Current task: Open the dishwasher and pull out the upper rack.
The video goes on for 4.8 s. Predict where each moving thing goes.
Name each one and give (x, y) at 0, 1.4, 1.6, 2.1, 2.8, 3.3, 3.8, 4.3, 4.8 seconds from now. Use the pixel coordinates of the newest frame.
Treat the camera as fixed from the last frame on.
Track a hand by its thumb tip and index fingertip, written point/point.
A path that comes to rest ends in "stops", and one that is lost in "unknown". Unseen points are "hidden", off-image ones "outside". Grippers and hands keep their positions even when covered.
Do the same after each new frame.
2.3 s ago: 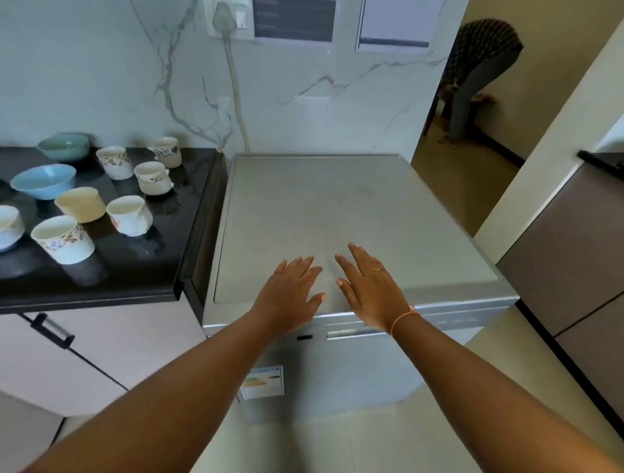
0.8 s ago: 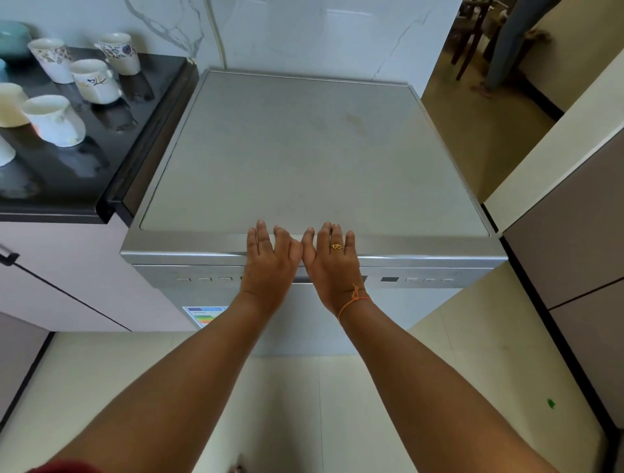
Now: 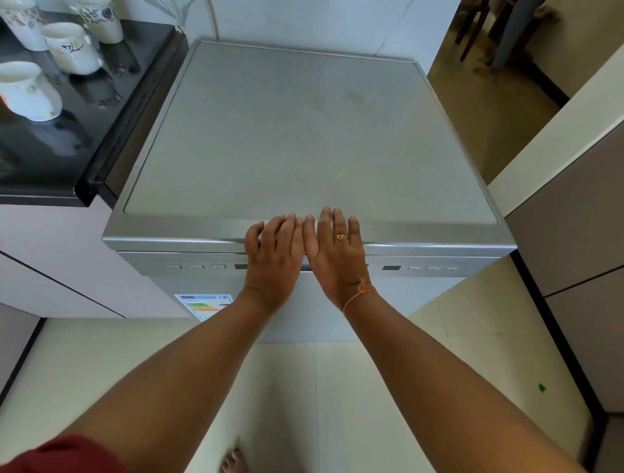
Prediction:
silver dishwasher door: (312, 295) (312, 316) (309, 322) (313, 350) (312, 392) (310, 408) (307, 404) stops
left hand: (290, 234)/(299, 219) (318, 347)/(298, 290) (311, 344)/(300, 302) (306, 417)/(304, 369) outside outside outside outside outside
right hand: (315, 235)/(307, 219) (316, 340)/(301, 301) (316, 352)/(310, 318) (314, 411)/(307, 371) outside outside outside outside outside

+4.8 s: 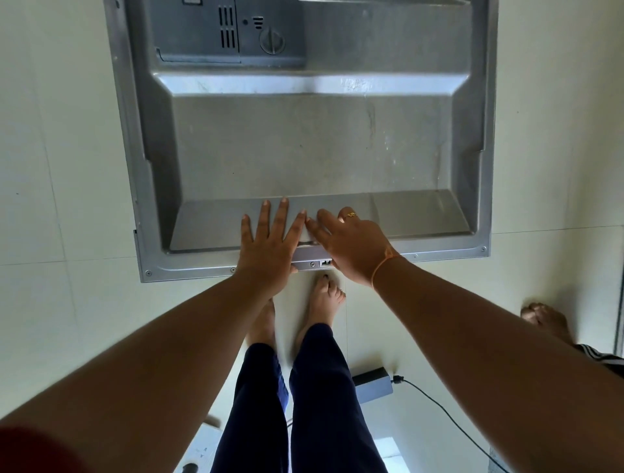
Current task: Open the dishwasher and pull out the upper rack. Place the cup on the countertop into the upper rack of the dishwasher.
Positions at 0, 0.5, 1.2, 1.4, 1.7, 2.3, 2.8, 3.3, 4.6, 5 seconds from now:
silver dishwasher door: (312, 127) (309, 90) (314, 106) stops
left hand: (299, 261)/(300, 203) (303, 247)/(293, 182) unknown
right hand: (340, 252)/(315, 214) (326, 239)/(314, 208) unknown

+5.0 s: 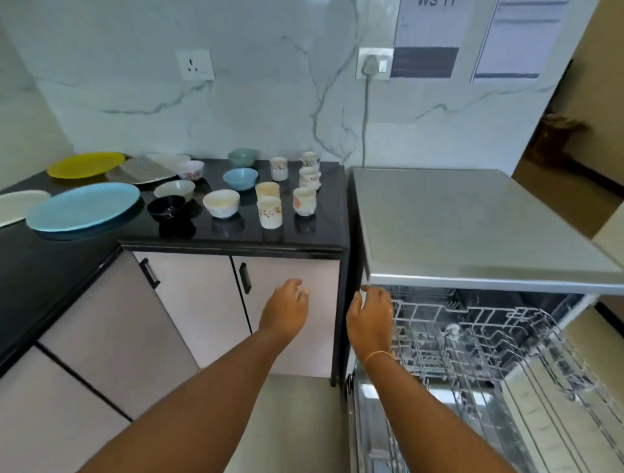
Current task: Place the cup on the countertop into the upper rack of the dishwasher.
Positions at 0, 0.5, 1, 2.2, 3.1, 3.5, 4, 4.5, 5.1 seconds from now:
white cup with orange floral pattern: (270, 212) (270, 212) (271, 209) (411, 345) (449, 433) (442, 443) (453, 446) (450, 438) (450, 438)
white mug with red motif: (304, 201) (304, 201) (305, 198) (462, 387) outside outside outside hidden hidden
left hand: (302, 284)/(298, 275) (276, 218)/(252, 207) (286, 215)/(262, 207) (405, 368)/(410, 337) (443, 444)/(464, 421) (439, 443)/(463, 432) (440, 447)/(475, 430) (473, 380)/(488, 357) (354, 220)/(359, 210)
right hand: (356, 289)/(359, 283) (304, 210)/(324, 196) (292, 204)/(311, 193) (437, 389)/(477, 391) outside/(480, 471) outside outside/(483, 470) (486, 399)/(500, 380) (373, 236)/(378, 222)

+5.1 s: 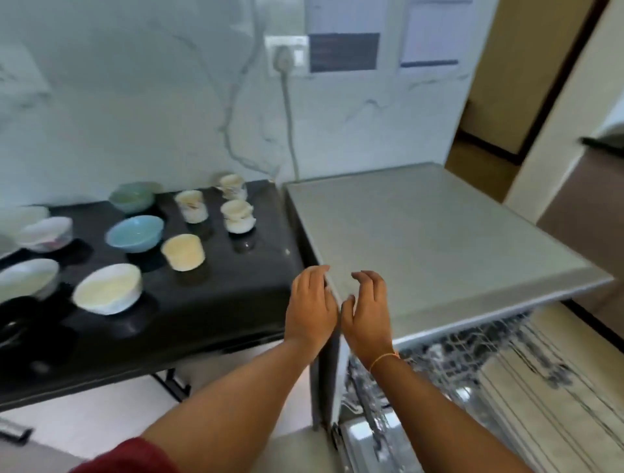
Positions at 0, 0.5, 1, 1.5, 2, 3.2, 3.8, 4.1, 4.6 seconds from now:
plain cream cup: (183, 252) (183, 252) (183, 252) (185, 244) (216, 253) (446, 415) (430, 426) (437, 418) (431, 420)
squat white patterned mug: (238, 216) (238, 216) (238, 216) (238, 213) (253, 240) (494, 459) (445, 449) (451, 446) (452, 454)
left hand: (323, 285)/(325, 267) (155, 283)/(129, 260) (179, 258)/(145, 231) (204, 252)/(165, 235) (235, 264)/(204, 245) (443, 431)/(454, 394) (422, 424)/(443, 403) (421, 420)/(445, 389) (460, 367)/(471, 351)
right hand: (352, 299)/(353, 277) (212, 269)/(227, 247) (210, 236)/(231, 221) (223, 219)/(252, 198) (235, 249)/(261, 231) (467, 459)/(502, 444) (433, 465)/(450, 428) (448, 461)/(459, 424) (482, 351)/(493, 338)

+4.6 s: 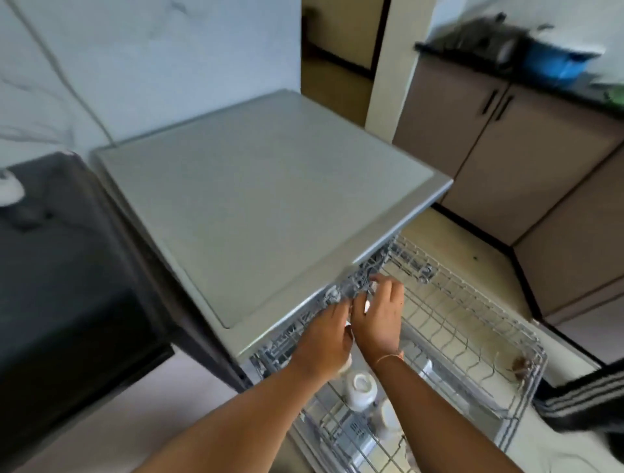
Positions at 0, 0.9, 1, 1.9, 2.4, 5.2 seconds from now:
straight white cup with floral band: outside outside outside outside (29, 292) hidden
tapered white floral teacup: outside outside outside outside (106, 278) (325, 321)
left hand: (347, 322)/(354, 300) outside outside outside (81, 293)/(17, 284) unknown
right hand: (364, 295)/(370, 280) (13, 288)/(41, 246) outside/(25, 232) outside (67, 295)/(119, 266) (326, 330)/(327, 304)

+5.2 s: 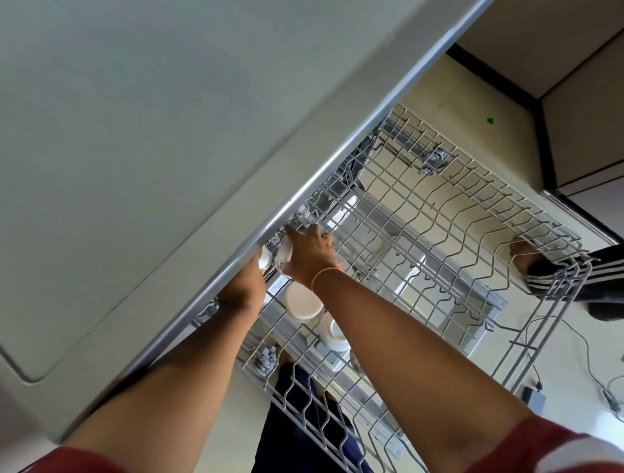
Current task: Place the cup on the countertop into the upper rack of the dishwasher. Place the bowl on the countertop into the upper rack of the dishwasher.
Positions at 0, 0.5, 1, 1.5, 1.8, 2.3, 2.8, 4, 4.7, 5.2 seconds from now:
tapered white floral teacup: (286, 252) (282, 251) (285, 253) (292, 255) (298, 252) stops
black bowl: outside outside outside outside outside outside outside outside outside (381, 296)
right hand: (287, 265)/(287, 226) (281, 265)/(280, 230) (290, 263)/(289, 232) (294, 276)/(302, 222) (309, 277)/(305, 245) (286, 314)/(268, 262) unknown

